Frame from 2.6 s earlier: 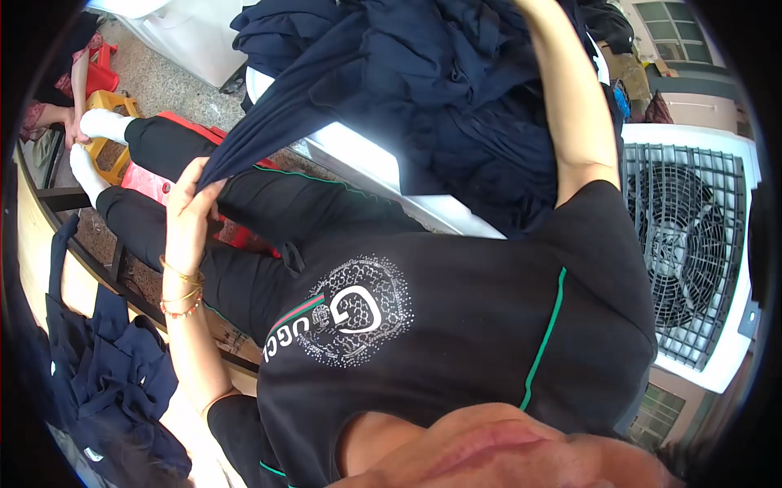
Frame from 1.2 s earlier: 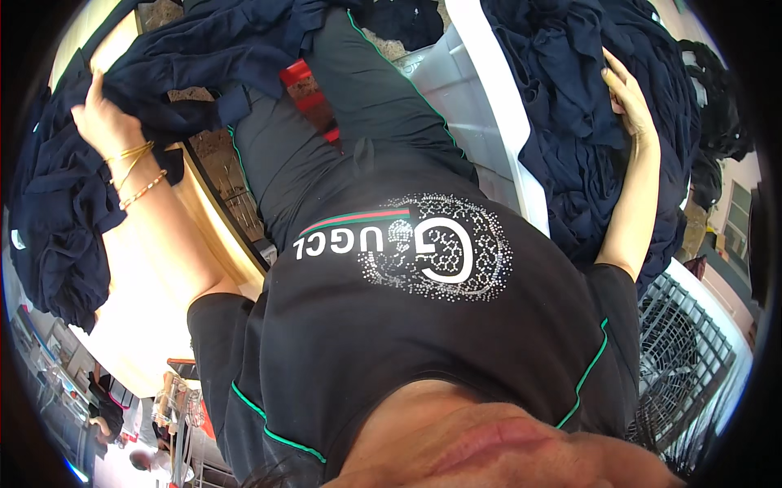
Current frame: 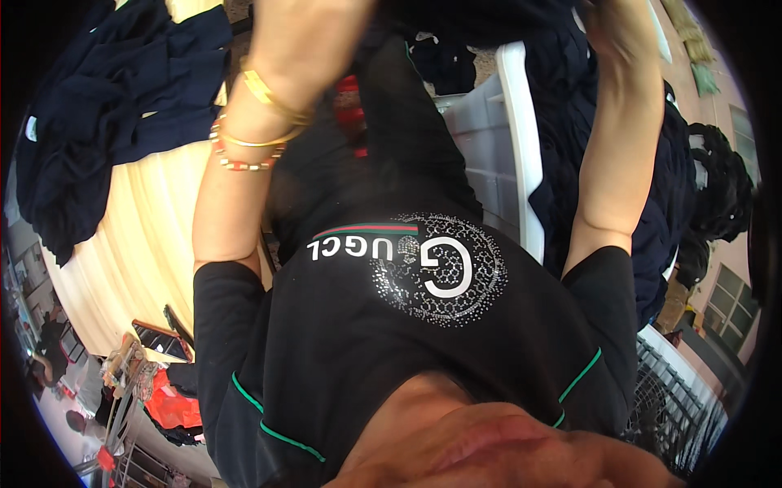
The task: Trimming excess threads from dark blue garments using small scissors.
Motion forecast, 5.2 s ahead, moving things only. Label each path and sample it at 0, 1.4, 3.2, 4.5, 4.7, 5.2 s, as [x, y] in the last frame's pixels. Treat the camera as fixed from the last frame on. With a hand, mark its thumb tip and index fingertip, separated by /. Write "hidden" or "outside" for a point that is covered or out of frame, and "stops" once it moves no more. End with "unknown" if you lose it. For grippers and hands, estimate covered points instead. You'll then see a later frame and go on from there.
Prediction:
dark blue garment: [470, 17] [392, 35] hidden hidden hidden hidden
bundle of dark blue garments: [565, 110] [565, 110] [435, 36] [500, 78] [505, 63] [422, 97]
right hand: outside [636, 258]/[648, 247] outside [221, 6]/outside [289, 81]/[281, 68] [574, 77]/[580, 42]

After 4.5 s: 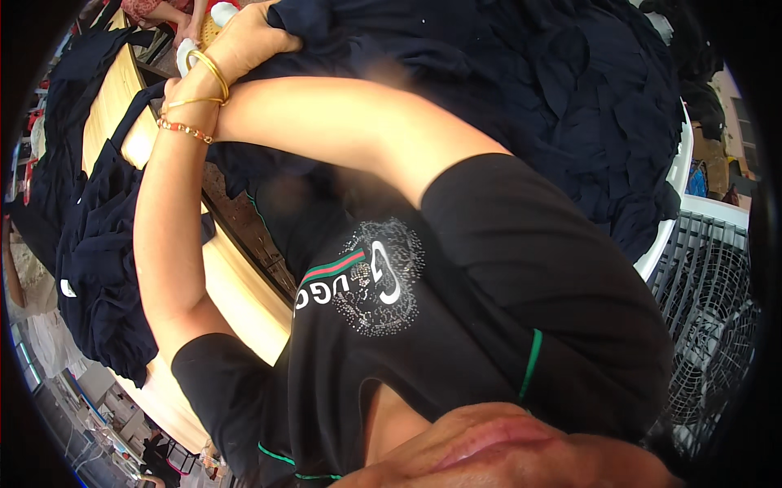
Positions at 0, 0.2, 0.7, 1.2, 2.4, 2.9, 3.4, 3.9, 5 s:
small thread scissors: hidden hidden outside [419, 8] outside outside outside outside [211, 71]
bundle of dark blue garments: [415, 61] [401, 49] [356, 122] [345, 131] [277, 140] [290, 146] [316, 180] stops
dark blue garment: hidden hidden hidden hidden hidden hidden [297, 77] [185, 108] [211, 141]
left hand: [284, 46]/[293, 22] [270, 72]/[278, 50] [247, 224]/[258, 184] [315, 198]/[297, 172] [126, 200]/[117, 195] [228, 191]/[205, 182] [294, 56]/[275, 43] [73, 127]/[89, 91] [193, 161]/[182, 146]
right hand: [174, 143]/[160, 128] [256, 171]/[245, 164] [439, 19]/outside [387, 27]/[376, 4] outside outside outside outside [205, 96]/[192, 104]

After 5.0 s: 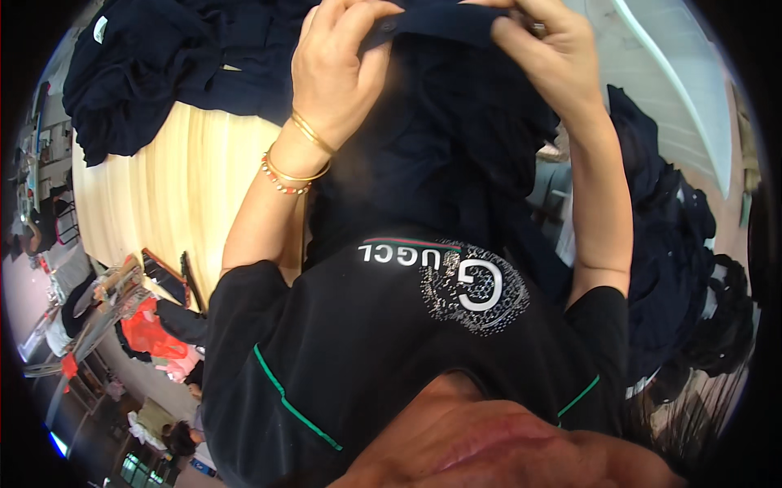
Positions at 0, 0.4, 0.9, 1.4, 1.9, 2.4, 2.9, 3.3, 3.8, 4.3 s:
small thread scissors: [528, 21] [592, 28] [518, 25] [521, 32] [626, 36] [540, 27] [533, 32] [530, 31] [561, 22] hidden
dark blue garment: [440, 55] [482, 60] [463, 66] [469, 78] [500, 48] [473, 67] [475, 73] [475, 76] [494, 90] [502, 76]
left hand: [382, 32]/[394, 9] [450, 1]/outside [466, 14]/[497, 14] [473, 28]/[499, 33] [474, 5]/[482, 5] outside/[494, 12] [476, 3]/[497, 20] [477, 3]/[498, 19] [486, 23]/[497, 10] [477, 37]/[488, 14]
right hand: [489, 20]/[473, 8] [562, 10]/outside [500, 39]/outside [508, 42]/[501, 13] [593, 21]/[589, 13] [523, 38]/[526, 7] [514, 42]/[517, 12] [515, 40]/[516, 14] [543, 29]/[541, 21] [584, 14]/[584, 15]

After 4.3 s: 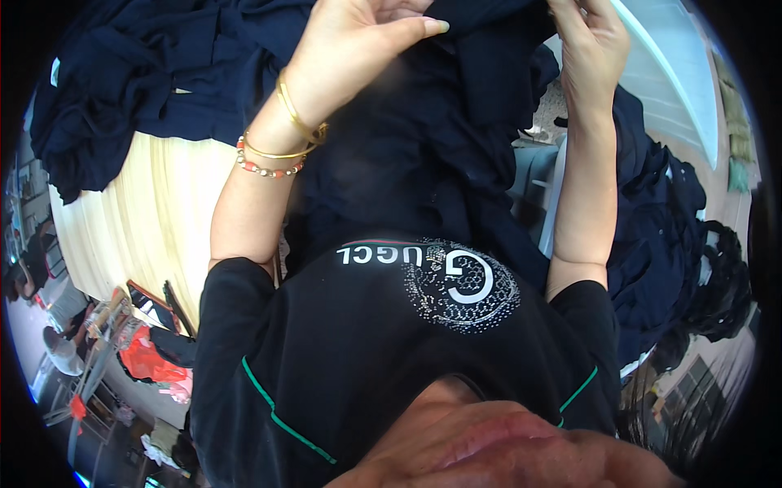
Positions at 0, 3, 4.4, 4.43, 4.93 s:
dark blue garment: [470, 61] [134, 157] stops
dark blue garment: hidden [385, 66] [452, 117] [451, 117] [396, 108]
left hand: [436, 23]/outside [136, 31]/outside [434, 259]/[432, 253] [431, 250]/[427, 244] [338, 102]/[348, 71]
right hand: outside outside [469, 21]/[457, 4] [470, 22]/[457, 4] [421, 80]/[410, 43]

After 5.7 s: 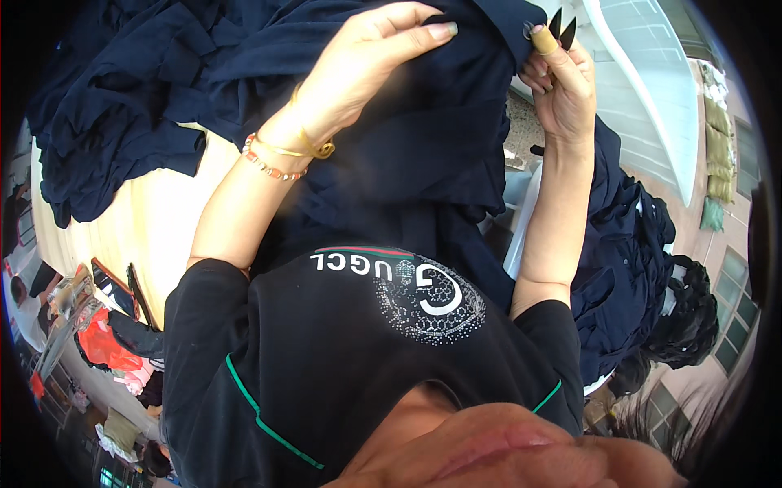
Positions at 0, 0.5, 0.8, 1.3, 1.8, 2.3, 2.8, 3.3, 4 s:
small thread scissors: [561, 34] [536, 26] [555, 37] [461, 37] [470, 38] [564, 47] [479, 49] [486, 48] [434, 66]
dark blue garment: [440, 79] [417, 78] [424, 83] [418, 90] [421, 95] [447, 87] [436, 104] [437, 98] [424, 108]
left hand: [427, 35]/[440, 31] [407, 11]/[427, 13] [412, 12]/[428, 22] [407, 13]/[434, 28] [414, 21]/[442, 40] [426, 38]/[447, 38] [430, 38]/[451, 41] [397, 7]/[425, 11] [383, 4]/[402, 3]
right hand: [547, 39]/[530, 38] [496, 28]/outside [498, 24]/[503, 7] [445, 51]/[445, 1] [440, 44]/[443, 12] [538, 32]/[541, 14] [468, 63]/[462, 21] [473, 56]/[467, 22] [442, 79]/[430, 44]

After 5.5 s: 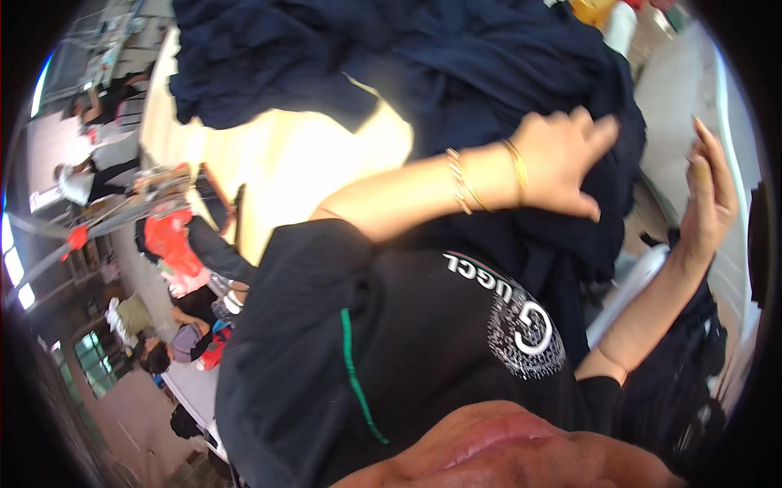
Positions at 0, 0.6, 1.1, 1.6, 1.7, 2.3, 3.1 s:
dark blue garment: [574, 110] [541, 109] [302, 124] [407, 58] stops
dark blue garment: hidden hidden hidden [561, 121] [561, 121] [539, 141] [538, 117]
left hand: [587, 209]/[610, 122] outside [101, 51]/[83, 57] outside outside [455, 221]/[467, 217] [571, 32]/[577, 21]
right hand: [695, 153]/[696, 124] [712, 115]/[703, 90] unknown

